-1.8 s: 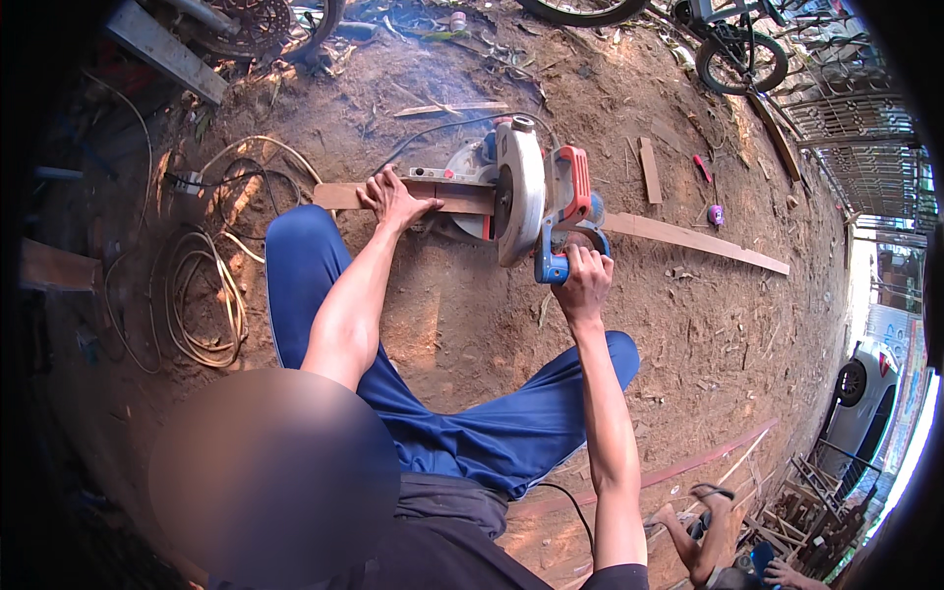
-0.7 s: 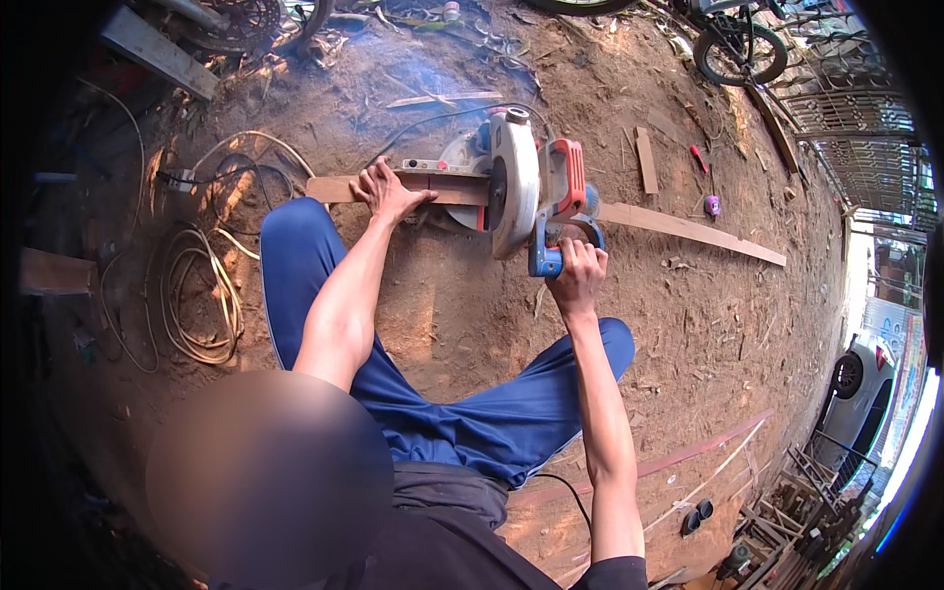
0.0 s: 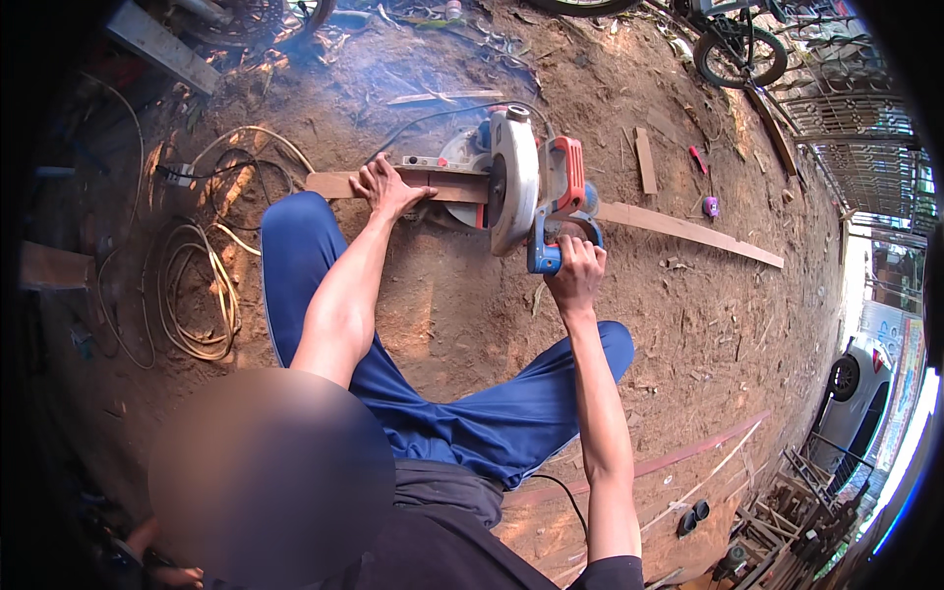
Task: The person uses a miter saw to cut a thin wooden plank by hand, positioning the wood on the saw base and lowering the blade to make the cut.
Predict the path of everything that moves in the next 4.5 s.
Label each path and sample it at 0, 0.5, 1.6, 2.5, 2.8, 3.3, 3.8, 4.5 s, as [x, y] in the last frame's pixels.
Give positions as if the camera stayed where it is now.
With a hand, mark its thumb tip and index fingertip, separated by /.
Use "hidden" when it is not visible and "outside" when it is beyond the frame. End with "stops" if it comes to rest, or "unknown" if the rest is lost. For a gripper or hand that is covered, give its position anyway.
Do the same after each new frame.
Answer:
left hand: [434, 191]/[380, 155] [434, 190]/[382, 156] [434, 188]/[380, 157] [435, 191]/[380, 156] [434, 192]/[379, 157] [433, 191]/[375, 152] [343, 180]/[348, 197] [351, 176]/[359, 178]
right hand: [556, 256]/[559, 243] [556, 257]/[560, 241] [564, 251]/[567, 235] [575, 228]/[586, 205] [569, 230]/[585, 205] [562, 225]/[587, 200] stops

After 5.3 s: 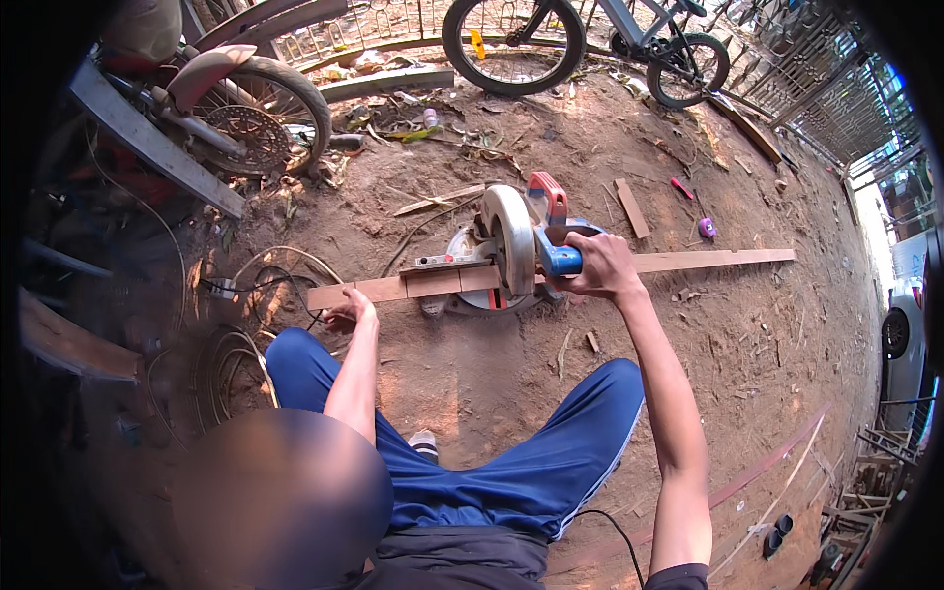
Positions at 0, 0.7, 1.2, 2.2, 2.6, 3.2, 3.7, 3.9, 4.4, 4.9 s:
left hand: [346, 283]/[328, 296] [424, 289]/[382, 276] [422, 290]/[381, 267] [436, 301]/[397, 257] [424, 299]/[388, 250] [451, 292]/[405, 243] [439, 303]/[398, 250] [437, 302]/[397, 247] [426, 301]/[386, 249] [432, 297]/[389, 253]

